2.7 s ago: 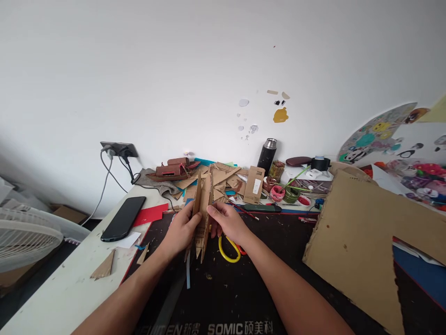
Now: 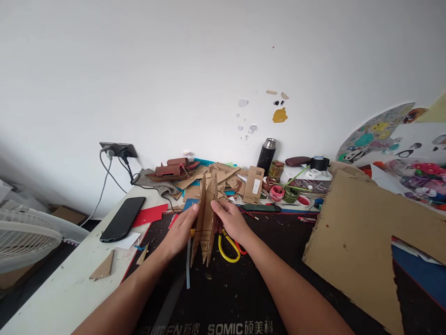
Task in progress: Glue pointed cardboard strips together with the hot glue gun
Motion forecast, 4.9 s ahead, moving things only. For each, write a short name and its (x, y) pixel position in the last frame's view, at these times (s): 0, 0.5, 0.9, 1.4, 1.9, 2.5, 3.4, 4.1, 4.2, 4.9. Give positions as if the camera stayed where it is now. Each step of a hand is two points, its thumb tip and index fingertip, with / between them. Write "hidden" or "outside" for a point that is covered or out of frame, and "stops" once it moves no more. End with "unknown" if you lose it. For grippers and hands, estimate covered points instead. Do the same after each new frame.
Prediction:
pointed cardboard strip assembly: (206, 219) (207, 224) (206, 222) (210, 209) (204, 207) (206, 212) (211, 221) (202, 234) stops
left hand: (203, 206)/(210, 210) (212, 211)/(213, 213) (212, 213)/(212, 211) (208, 214)/(214, 210) (203, 206)/(205, 199) (209, 211)/(210, 202) (212, 218)/(215, 213) (206, 211)/(203, 218) stops
right hand: (210, 201)/(212, 215) (207, 205)/(206, 215) (206, 206)/(207, 216) (216, 197)/(214, 210) (208, 205)/(208, 211) (205, 209)/(210, 212) (206, 209)/(208, 215) (192, 227)/(197, 228) (192, 227)/(198, 228) (193, 224)/(199, 233)

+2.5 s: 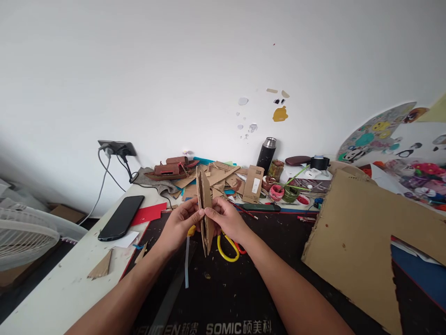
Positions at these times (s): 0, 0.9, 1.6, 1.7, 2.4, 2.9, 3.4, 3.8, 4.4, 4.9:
pointed cardboard strip assembly: (205, 211) (210, 220) (201, 233) (201, 234) (202, 234) (216, 214) (216, 215) (215, 212) (215, 213) (215, 209)
left hand: (208, 210)/(209, 201) (211, 217)/(214, 212) (204, 210)/(202, 217) (204, 210)/(202, 216) (205, 208)/(202, 215) (218, 233)/(219, 240) (221, 232)/(217, 239) stops
right hand: (204, 208)/(209, 211) (205, 207)/(207, 214) (191, 226)/(196, 227) (191, 226)/(197, 226) (192, 223)/(198, 232) (212, 198)/(219, 213) (211, 200)/(218, 213) (211, 201)/(213, 211) (207, 203)/(211, 210) (209, 202)/(211, 208)

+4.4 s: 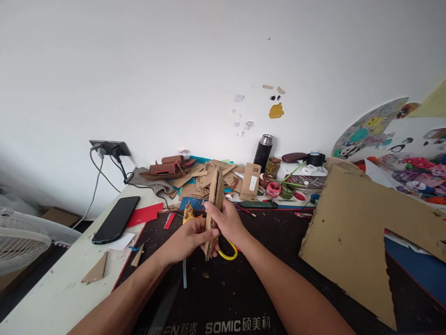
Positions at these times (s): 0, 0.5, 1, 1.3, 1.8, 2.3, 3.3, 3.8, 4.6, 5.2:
pointed cardboard strip assembly: (213, 212) (212, 208) (219, 219) (220, 224) (198, 229) (197, 231) (194, 229) (192, 231) stops
left hand: (222, 232)/(215, 236) (220, 229)/(212, 236) (224, 234)/(215, 242) (196, 203)/(208, 206) (199, 204)/(204, 208) (193, 200)/(202, 203) (169, 188)/(196, 194) (169, 190)/(188, 203) (170, 197)/(187, 204) (173, 197)/(185, 207)
right hand: (205, 202)/(209, 209) (207, 201)/(209, 207) (216, 193)/(217, 207) (216, 194)/(211, 216) (191, 219)/(186, 229) (192, 215)/(189, 230) (197, 211)/(181, 246) (193, 216)/(179, 247) (195, 211)/(181, 243) (191, 216)/(183, 243)

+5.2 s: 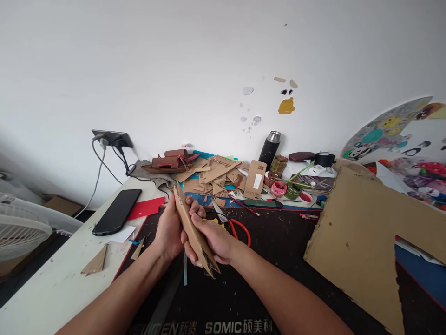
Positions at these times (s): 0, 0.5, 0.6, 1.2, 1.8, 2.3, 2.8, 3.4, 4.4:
pointed cardboard strip assembly: (193, 230) (200, 214) (200, 213) (198, 220) (200, 223) (199, 222) (198, 225) (199, 221) (203, 229)
left hand: (175, 191)/(187, 203) (190, 191)/(201, 192) (199, 197)/(200, 192) (198, 196)/(203, 195) (203, 201)/(206, 197) (204, 202)/(205, 198) (203, 199)/(212, 195) (198, 199)/(201, 190) (200, 207)/(203, 192)
right hand: (194, 212)/(184, 240) (193, 213)/(195, 216) (192, 214)/(195, 214) (200, 205)/(200, 220) (193, 216)/(197, 224) (192, 216)/(196, 224) (194, 213)/(199, 224) (201, 208)/(203, 219) (209, 200)/(211, 207)

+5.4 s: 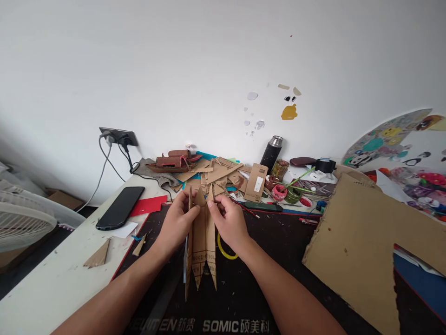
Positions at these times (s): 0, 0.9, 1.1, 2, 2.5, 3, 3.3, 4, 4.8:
pointed cardboard strip assembly: (200, 236) (203, 233) (204, 229) (210, 222) (205, 221) (208, 221) (207, 222) (206, 226) (206, 227)
left hand: (202, 205)/(199, 197) (204, 200)/(203, 199) (211, 194)/(210, 194) (222, 186)/(218, 190) (220, 184)/(214, 188) (220, 185)/(212, 189) (220, 185)/(213, 190) (220, 189)/(217, 193) (219, 191)/(217, 194)
right hand: (209, 202)/(210, 208) (214, 199)/(222, 213) (219, 196)/(227, 210) (224, 193)/(232, 203) (223, 192)/(231, 204) (227, 189)/(232, 200) (227, 190)/(234, 204) (224, 191)/(231, 204) (223, 193)/(229, 204)

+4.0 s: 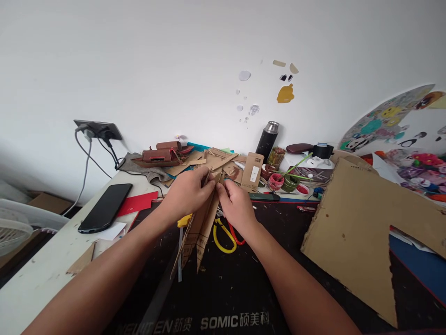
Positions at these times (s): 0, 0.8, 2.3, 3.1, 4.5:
pointed cardboard strip assembly: (199, 222) (199, 223) (197, 216) (193, 216) (191, 210)
left hand: (212, 182)/(209, 187) (211, 184)/(209, 187) (211, 177)/(208, 181) (208, 179)/(207, 184) (213, 170)/(211, 175)

